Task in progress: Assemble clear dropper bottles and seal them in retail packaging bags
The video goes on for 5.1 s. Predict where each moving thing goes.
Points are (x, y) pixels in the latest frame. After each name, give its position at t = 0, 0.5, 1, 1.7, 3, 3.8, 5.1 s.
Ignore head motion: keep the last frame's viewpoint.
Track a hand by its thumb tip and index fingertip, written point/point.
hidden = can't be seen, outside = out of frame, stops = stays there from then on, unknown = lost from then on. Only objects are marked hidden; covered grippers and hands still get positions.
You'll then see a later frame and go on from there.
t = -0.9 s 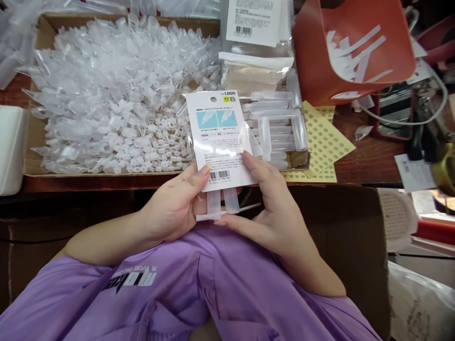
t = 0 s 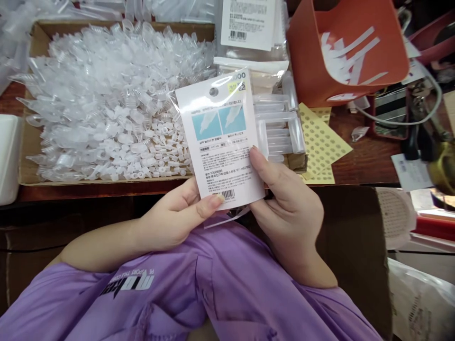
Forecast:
clear retail bag with printed card: (223, 142) (219, 146) (218, 156) (206, 154) (215, 160) (215, 156) (222, 157)
white adhesive liner strip: (227, 219) (226, 218) (219, 221) (210, 224) (208, 229) (202, 225) (215, 229)
left hand: (223, 197)/(236, 172) (229, 198)/(238, 174) (216, 178)/(223, 159) (209, 168)/(210, 148) (209, 208)/(217, 184) (203, 200)/(216, 190) (215, 199)/(225, 184)
right hand: (247, 184)/(256, 147) (236, 182)/(250, 147) (232, 193)/(256, 167) (230, 194)/(234, 160) (220, 213)/(214, 191) (213, 206)/(197, 190) (219, 227)/(214, 231)

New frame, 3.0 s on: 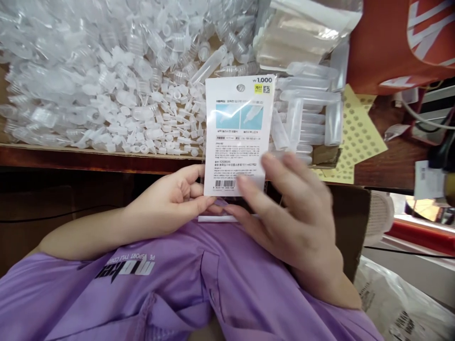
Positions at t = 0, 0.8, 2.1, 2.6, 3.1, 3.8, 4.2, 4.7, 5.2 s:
clear retail bag with printed card: (238, 139) (241, 134) (254, 135) (248, 142) (249, 149) (251, 150) (252, 152) (256, 153) (264, 150)
white adhesive liner strip: (220, 219) (213, 214) (229, 220) (372, 204) outside hidden hidden hidden hidden
left hand: (225, 197)/(233, 170) (219, 186)/(236, 176) (235, 187)/(252, 170) (222, 191)/(229, 172) (231, 198)/(231, 178) (229, 200)/(235, 181) (231, 204)/(238, 188) (232, 191)/(242, 183) (242, 189)/(253, 183)
right hand: (232, 202)/(235, 177) (226, 193)/(211, 173) (234, 218)/(228, 222) (420, 178)/(398, 193) outside outside (236, 203)/(222, 163) (235, 205)/(224, 170) (231, 228)/(243, 229)

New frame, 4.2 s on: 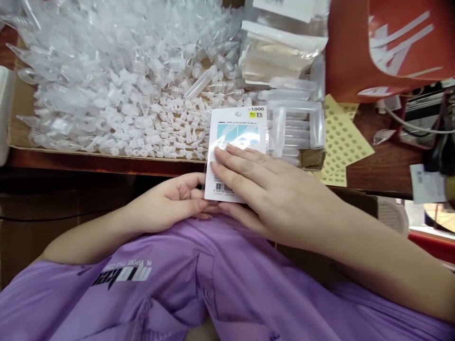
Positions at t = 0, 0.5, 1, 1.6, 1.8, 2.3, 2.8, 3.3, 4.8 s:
clear retail bag with printed card: (237, 154) (241, 156) (248, 153) (258, 158) (260, 156) (257, 155) (261, 154) (261, 154) (244, 155)
left hand: (218, 201)/(226, 187) (221, 189)/(231, 183) (229, 187)/(239, 182) (235, 199)/(247, 190) (234, 203)/(246, 194) (230, 198)/(247, 194) (225, 200)/(245, 193) (230, 196)/(248, 197) (239, 195)/(248, 188)
right hand: (223, 200)/(212, 165) (226, 204)/(214, 171) (223, 226)/(231, 224) (234, 224)/(230, 221) (231, 209)/(235, 207) (229, 190)/(234, 195) (226, 190)/(234, 195) (226, 192)/(233, 199) (272, 197)/(276, 206)

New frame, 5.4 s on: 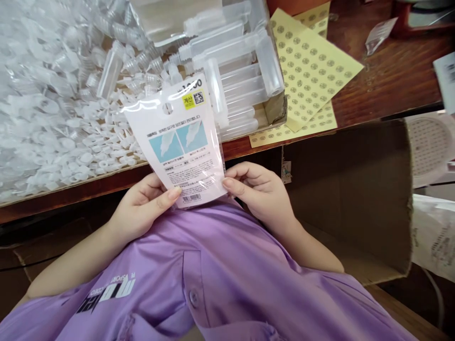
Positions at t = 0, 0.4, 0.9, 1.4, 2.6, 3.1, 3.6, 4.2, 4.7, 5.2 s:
bunch of clear dropper bottles: hidden hidden hidden hidden (226, 230) (207, 222) (180, 207) (178, 214) (175, 222) (172, 230)
clear retail bag with printed card: (181, 145) (193, 154) (183, 165) (193, 173) (265, 252) (228, 241) (206, 209) (149, 155) (169, 179) (188, 257)
left hand: (181, 187)/(186, 175) (200, 206)/(197, 180) (194, 216)/(200, 202) (181, 217)/(194, 213) unknown
right hand: (220, 180)/(225, 180) (202, 201)/(214, 180) (210, 203)/(211, 195) (213, 200)/(211, 198) (200, 219)/(201, 190) (201, 216)/(199, 200) (204, 204)/(200, 206) (213, 193)/(202, 189) (207, 201)/(187, 203) unknown

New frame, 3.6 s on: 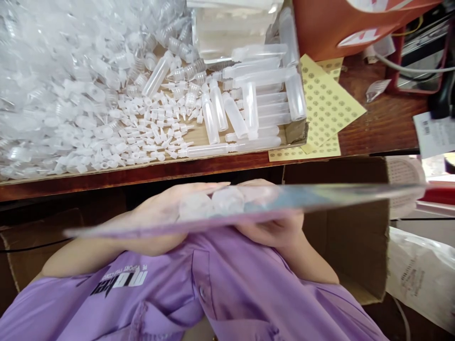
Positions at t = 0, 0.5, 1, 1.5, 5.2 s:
bunch of clear dropper bottles: (212, 204) (210, 210) (209, 216) (207, 223) hidden
clear retail bag with printed card: (238, 208) (190, 152) (201, 177) (224, 249) (160, 165)
left hand: (196, 225)/(228, 195) (199, 211)/(218, 205) (195, 213)/(212, 211) (196, 231)/(211, 197) (187, 196)/(188, 177)
right hand: (233, 204)/(234, 204) (240, 195)/(239, 189) (232, 203)/(221, 200) unknown

